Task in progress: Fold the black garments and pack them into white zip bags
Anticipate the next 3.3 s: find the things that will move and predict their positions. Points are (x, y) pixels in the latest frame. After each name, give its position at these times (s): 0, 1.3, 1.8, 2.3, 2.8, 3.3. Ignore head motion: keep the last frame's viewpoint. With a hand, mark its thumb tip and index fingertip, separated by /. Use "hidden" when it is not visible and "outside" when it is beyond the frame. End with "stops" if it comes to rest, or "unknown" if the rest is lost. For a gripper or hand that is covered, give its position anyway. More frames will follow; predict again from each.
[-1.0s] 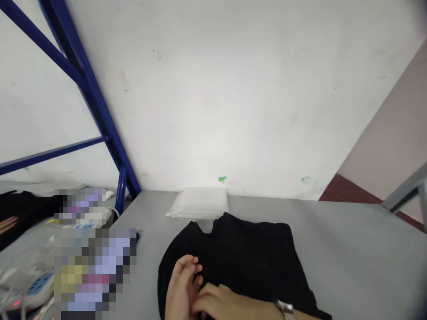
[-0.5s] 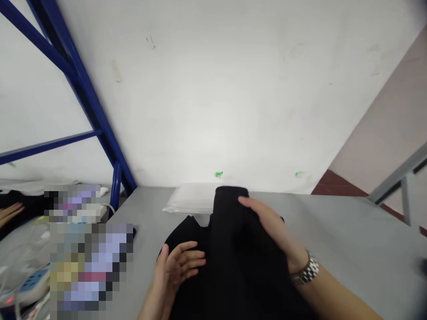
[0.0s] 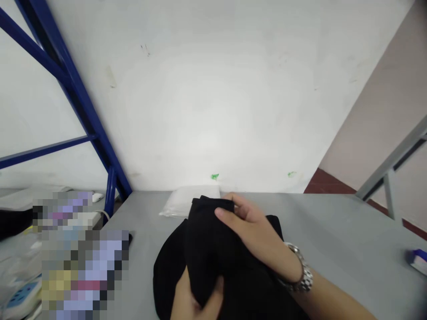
black garment: (223, 258) (241, 266) (255, 295) (243, 262) (232, 275) (230, 288)
left hand: (211, 271)/(208, 249) (175, 232)/(172, 236) (149, 253)/(149, 247) (180, 227)/(175, 222) (182, 254)/(165, 231) (195, 277)/(189, 243)
right hand: (219, 207)/(223, 215) (296, 229)/(297, 223) (349, 257)/(357, 278) (304, 220)/(298, 220) (277, 250)/(279, 224) (234, 250)/(226, 237)

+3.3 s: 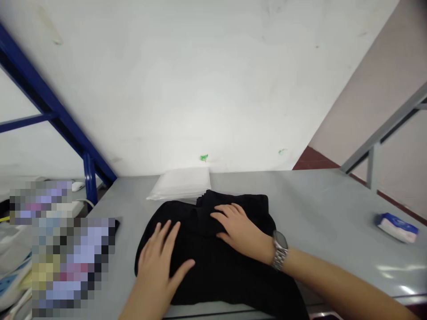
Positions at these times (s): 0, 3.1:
black garment: (217, 262) (222, 236)
left hand: (183, 256)/(176, 226) (178, 226)/(179, 221)
right hand: (221, 229)/(214, 217) (276, 226)/(274, 215)

